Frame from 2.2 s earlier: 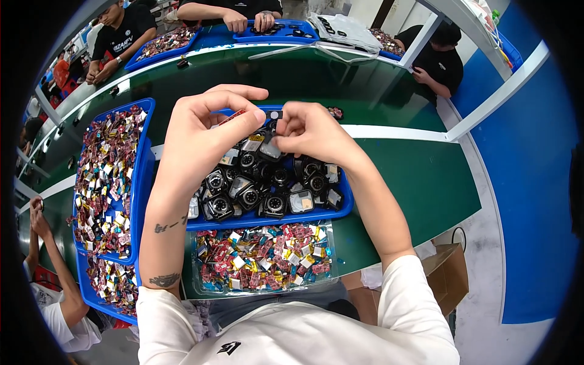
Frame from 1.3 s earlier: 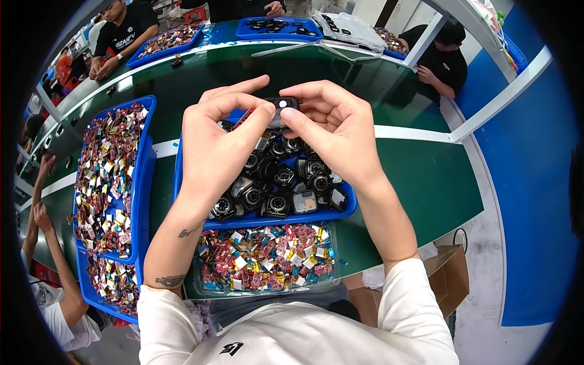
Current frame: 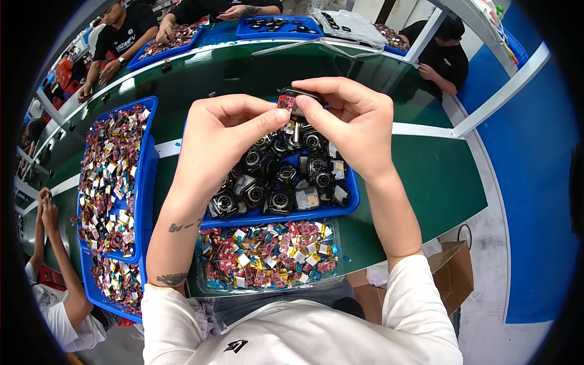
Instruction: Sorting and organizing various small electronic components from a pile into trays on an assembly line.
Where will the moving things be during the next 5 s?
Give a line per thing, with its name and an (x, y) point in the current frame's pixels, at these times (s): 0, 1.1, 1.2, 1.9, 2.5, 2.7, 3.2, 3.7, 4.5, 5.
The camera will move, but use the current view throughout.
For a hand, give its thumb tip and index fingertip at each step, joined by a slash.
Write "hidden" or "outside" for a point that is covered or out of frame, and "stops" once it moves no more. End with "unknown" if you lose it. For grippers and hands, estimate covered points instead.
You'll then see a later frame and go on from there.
red circuit board with battery: (286, 103) (380, 107) (382, 107) (342, 109) stops
black smartwatch case: (300, 100) (381, 106) (384, 106) (342, 110) stops
red circuit board with battery: hidden hidden hidden hidden (286, 102) (303, 105) (281, 112) (247, 123) (232, 114) (230, 119)
left hand: (284, 118)/(283, 114) (253, 73)/(243, 106) (254, 72)/(245, 104) (261, 86)/(250, 107) (271, 122)/(268, 98) (278, 129)/(278, 109) (274, 120)/(266, 113) (276, 132)/(271, 127) (268, 116)/(265, 116) (256, 119)/(257, 121)
right hand: (303, 100)/(299, 83) (385, 98)/(389, 102) (387, 97)/(393, 100) (278, 231)/(279, 223) (303, 92)/(296, 55) (297, 112)/(292, 77) (298, 110)/(292, 91) (294, 112)/(291, 104) (291, 149)/(279, 127) (279, 163)/(287, 147)

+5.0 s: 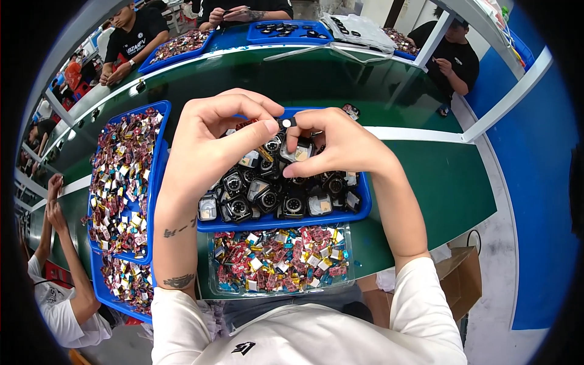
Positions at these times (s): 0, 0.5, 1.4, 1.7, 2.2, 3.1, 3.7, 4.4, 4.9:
red circuit board with battery: (246, 125) (257, 133) (279, 120) (289, 110) (294, 105) (377, 92) (368, 95) (347, 104) (347, 104)
black smartwatch case: (299, 146) (296, 131) (297, 117) (301, 107) (308, 102) (379, 91) (370, 95) (346, 104) (346, 104)
left hand: (272, 125)/(273, 128) (276, 133)/(275, 129) (280, 125)/(277, 117) (277, 118)/(271, 117) (285, 117)/(283, 117) (252, 82)/(249, 91) (237, 100)/(247, 106) (288, 105)/(271, 105) (249, 80)/(247, 98)
right hand: (294, 168)/(301, 153) (292, 137)/(278, 115) (301, 113)/(283, 96) (308, 104)/(294, 89) (307, 101)/(299, 84) (379, 88)/(379, 85) (358, 107)/(358, 100) (269, 253)/(272, 244) (283, 142)/(282, 135)

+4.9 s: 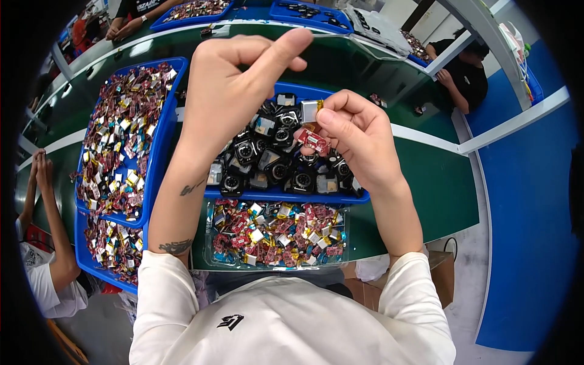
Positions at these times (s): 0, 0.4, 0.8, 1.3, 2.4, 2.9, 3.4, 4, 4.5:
red circuit board with battery: (314, 141) (336, 107) (334, 100) (331, 102) (304, 99) (302, 97) (295, 85) (288, 80) (289, 89)
black smartwatch case: hidden hidden hidden hidden hidden hidden (336, 112) (338, 103) (336, 98)
left hand: (300, 50)/(290, 67) (319, 109)/(317, 91) (318, 108)/(313, 96) (315, 110)/(311, 105) (325, 105)/(322, 96) (323, 105)/(323, 102) (324, 97)/(321, 94) (317, 86)/(313, 86) (313, 88)/(310, 86)
right hand: (320, 116)/(315, 110) (350, 92)/(343, 78) (340, 111)/(334, 90) (343, 111)/(342, 93) (349, 98)/(343, 86) (346, 113)/(339, 113) (333, 115)/(334, 100) (324, 112)/(338, 111) (332, 93)/(328, 81)

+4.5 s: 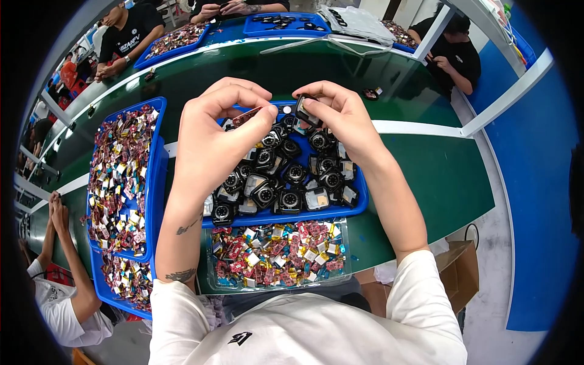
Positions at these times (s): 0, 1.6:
red circuit board with battery: (246, 117) (295, 109)
left hand: (270, 110)/(268, 108) (283, 121)/(279, 116)
right hand: (302, 107)/(298, 93) (313, 99)/(314, 89)

